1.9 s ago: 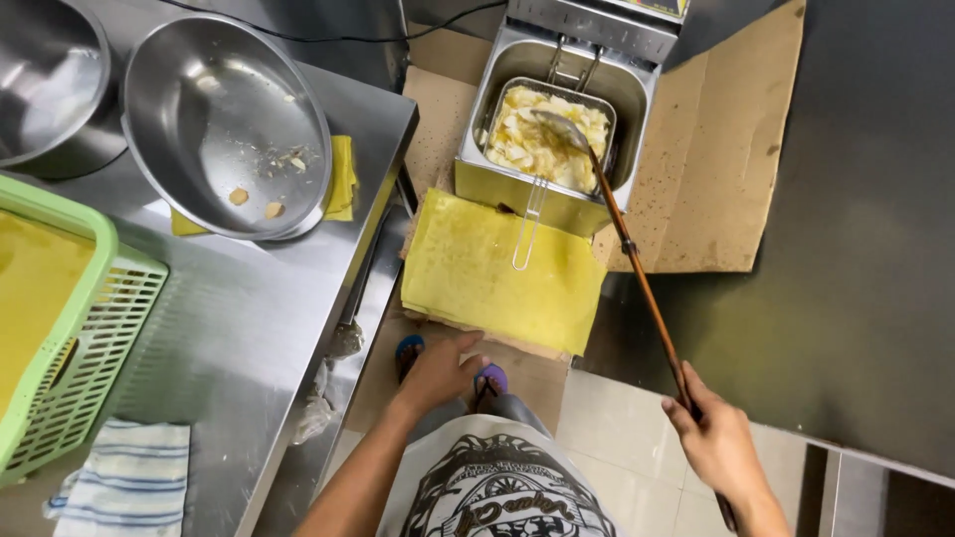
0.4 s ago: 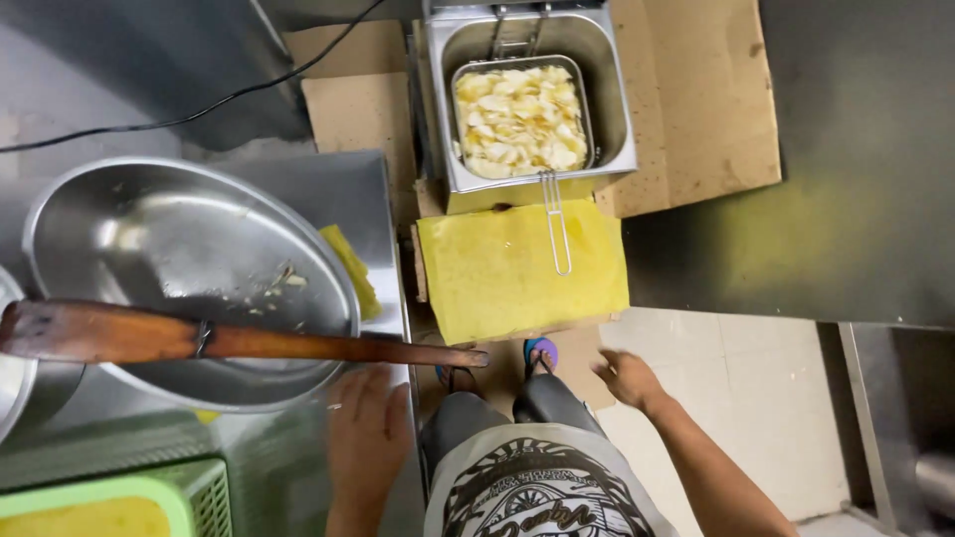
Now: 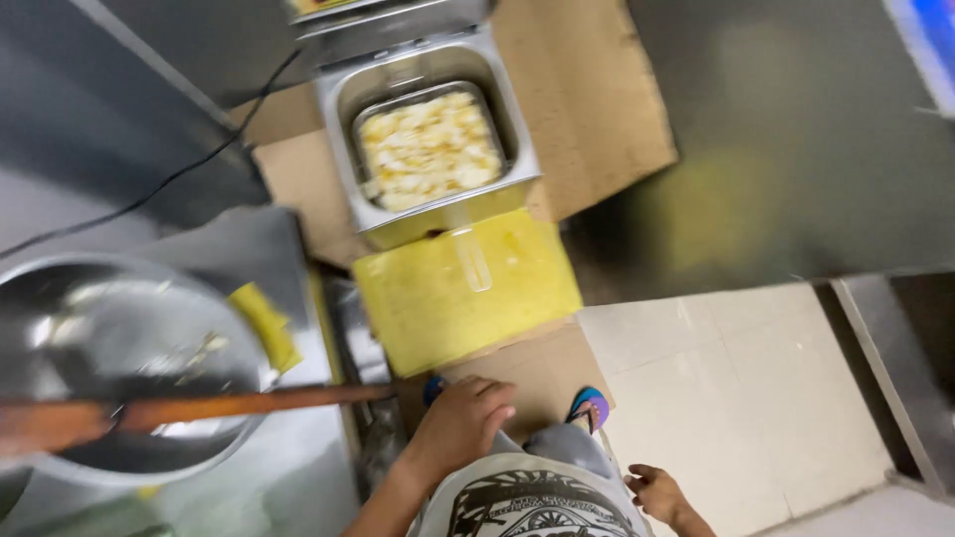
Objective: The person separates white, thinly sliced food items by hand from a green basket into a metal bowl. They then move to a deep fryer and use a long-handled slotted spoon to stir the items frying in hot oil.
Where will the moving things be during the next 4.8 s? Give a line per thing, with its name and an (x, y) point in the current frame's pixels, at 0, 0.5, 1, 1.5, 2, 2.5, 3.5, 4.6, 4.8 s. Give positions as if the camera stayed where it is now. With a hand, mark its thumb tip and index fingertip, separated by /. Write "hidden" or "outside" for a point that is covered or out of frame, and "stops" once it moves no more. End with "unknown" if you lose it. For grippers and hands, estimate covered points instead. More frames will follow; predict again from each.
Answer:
left hand: (510, 410)/(516, 391) (805, 436)/(801, 426) outside outside outside outside outside outside outside
right hand: (625, 478)/(627, 470) (780, 452)/(778, 443) (900, 412)/(886, 402) outside outside outside outside outside outside

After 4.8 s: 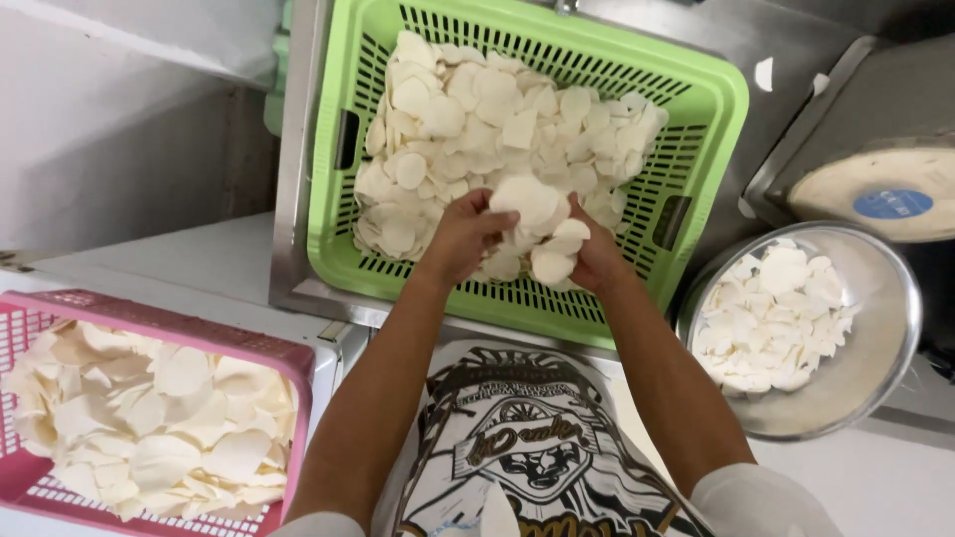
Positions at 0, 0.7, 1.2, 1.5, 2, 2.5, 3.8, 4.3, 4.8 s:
left hand: (520, 218)/(505, 208) (512, 204)/(518, 206) (508, 230)/(504, 211) (489, 230)/(484, 211) (471, 236)/(468, 229) (464, 235)/(465, 229) (497, 217)/(497, 211) (501, 219)/(490, 235) (507, 228)/(512, 230)
right hand: (573, 192)/(528, 202) (540, 231)/(540, 210) (544, 239)/(540, 219) (548, 237)/(550, 202) (532, 203)/(535, 196) (536, 162)/(543, 158) (585, 238)/(582, 233) (826, 310)/(817, 316) (865, 411)/(859, 413)

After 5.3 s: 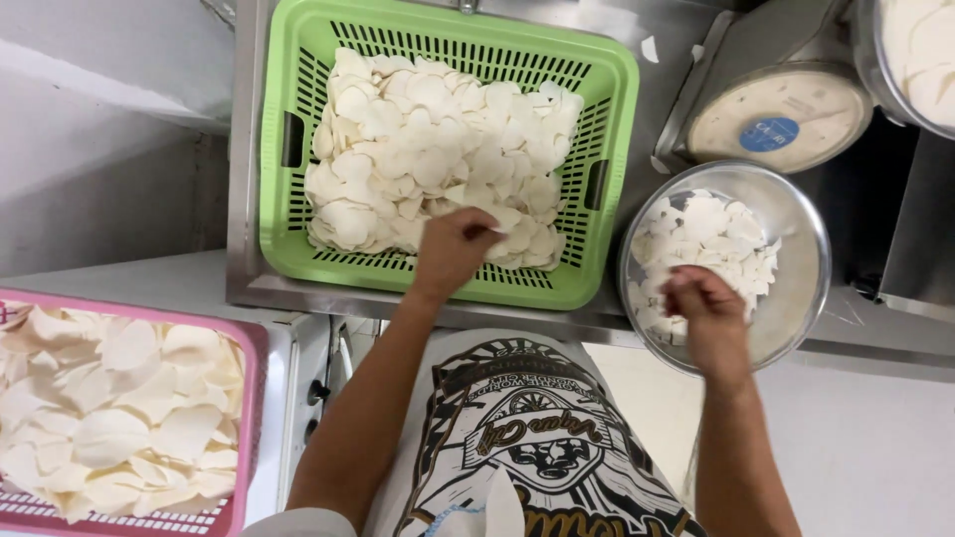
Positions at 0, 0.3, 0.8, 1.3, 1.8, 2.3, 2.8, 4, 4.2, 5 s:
left hand: (501, 235)/(503, 224) (660, 309)/(687, 298) (629, 304)/(621, 298) (661, 317)/(654, 310) (465, 278)/(462, 273) (407, 259)/(406, 255) (393, 248)/(395, 248) (438, 228)/(444, 234) (435, 232)/(441, 237) (420, 233)/(424, 236)
right hand: (679, 278)/(674, 272) (676, 263)/(639, 287) (731, 268)/(737, 252) (721, 293)/(725, 279) (639, 275)/(640, 261) (527, 219)/(545, 185) (558, 111)/(581, 108) (658, 177)/(663, 180) (656, 184)/(664, 188) (647, 63)/(651, 62)

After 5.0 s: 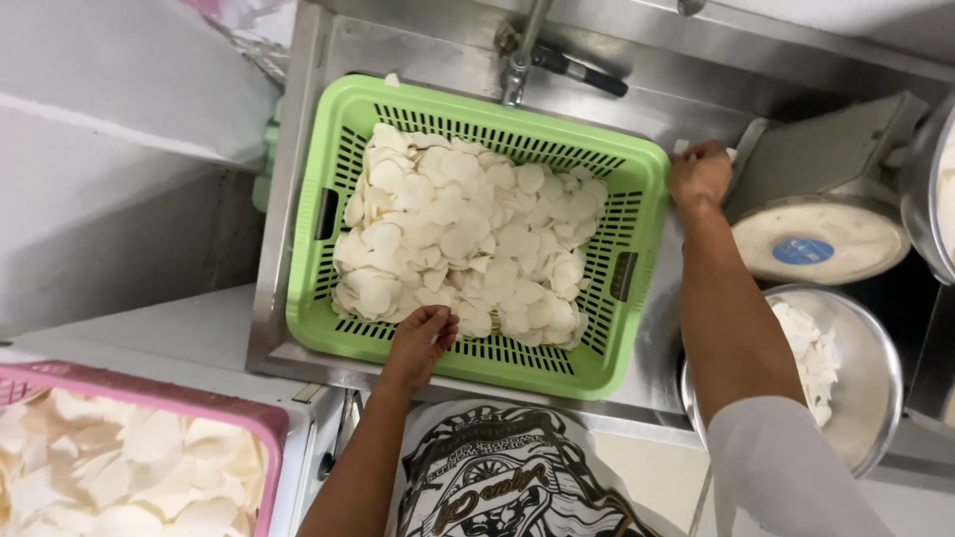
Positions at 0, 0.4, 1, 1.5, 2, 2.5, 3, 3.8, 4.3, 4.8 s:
left hand: (445, 310)/(448, 312) (448, 319)/(451, 318) (442, 323)/(443, 321) (444, 328)/(443, 324) (445, 331)/(443, 324) (446, 329)/(444, 325) (562, 332)/(556, 326) (703, 410)/(698, 394) (613, 396)/(609, 382) (743, 445)/(751, 431)
right hand: (678, 158)/(682, 156) (670, 152)/(669, 136) (673, 166)/(678, 146) (663, 165)/(670, 148) (674, 164)/(667, 151) (675, 165)/(660, 163) (725, 255)/(715, 254) outside (889, 408)/(903, 390) (789, 436)/(805, 406)

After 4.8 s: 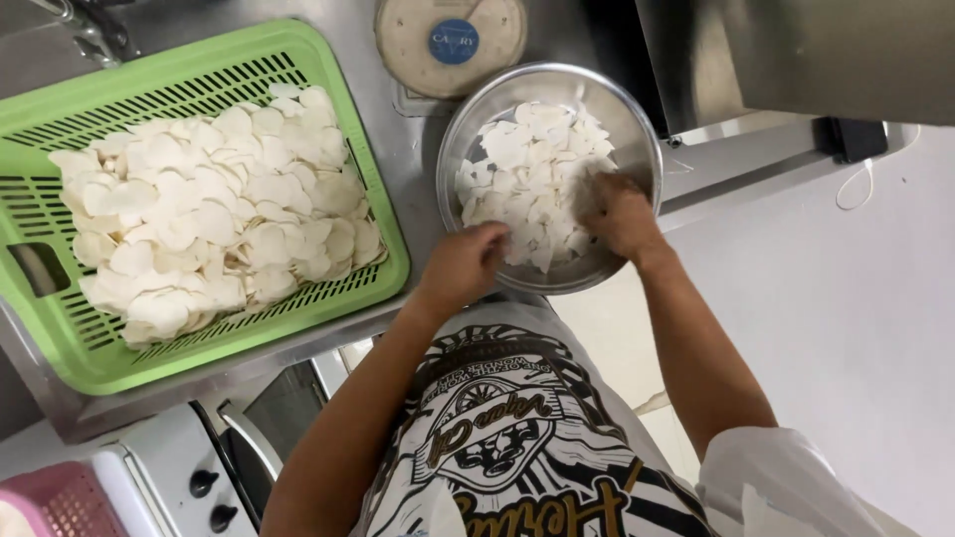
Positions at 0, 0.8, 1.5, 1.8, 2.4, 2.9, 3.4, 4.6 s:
round white slice: hidden hidden hidden hidden (506, 158) (521, 174) hidden hidden
left hand: (508, 251)/(513, 234) (512, 227)/(498, 198) (492, 229)/(491, 208) (481, 214)/(478, 190) (483, 212)/(474, 185) (512, 169)/(504, 156) (474, 186)/(476, 176) (506, 202)/(497, 192)
right hand: (585, 218)/(593, 183) (539, 249)/(520, 217) (552, 182)/(553, 169) (530, 232)/(529, 214) (487, 162)/(494, 150) (532, 181)/(529, 161) outside (538, 205)/(541, 192)

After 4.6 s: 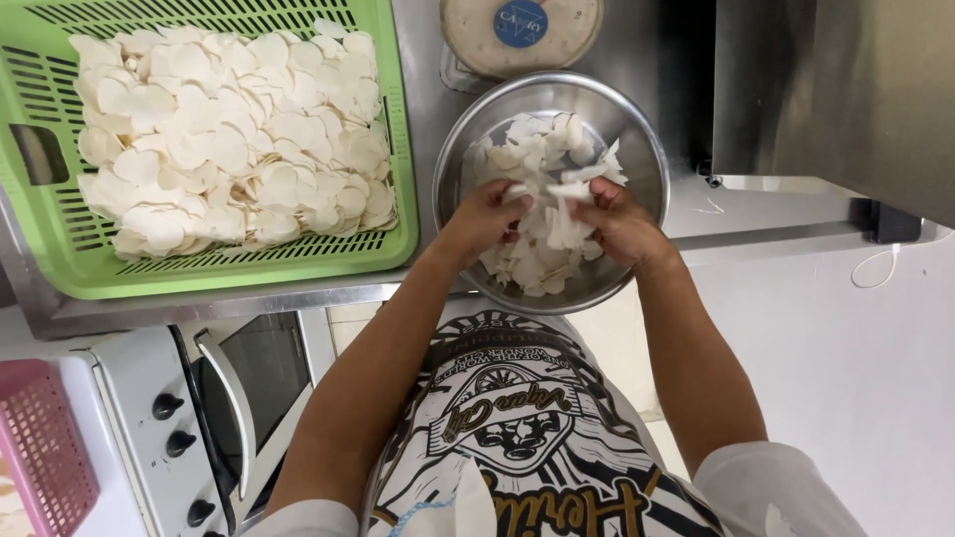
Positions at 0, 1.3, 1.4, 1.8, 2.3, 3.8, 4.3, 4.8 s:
small bunch of white slice pieces: hidden hidden hidden (586, 181) (598, 186) (681, 7) hidden hidden
left hand: (531, 199)/(524, 186) (514, 206)/(517, 208) (519, 204)/(523, 209) (509, 195)/(509, 176) (529, 244)/(525, 241) (549, 196)/(554, 192) (500, 228)/(504, 212) (525, 232)/(525, 224)
right hand: (562, 210)/(568, 197) (589, 189)/(596, 172) (558, 211)/(565, 188) (581, 195)/(586, 191) (606, 185)/(605, 181) outside/(737, 12) (574, 213)/(564, 199) (588, 213)/(587, 203)

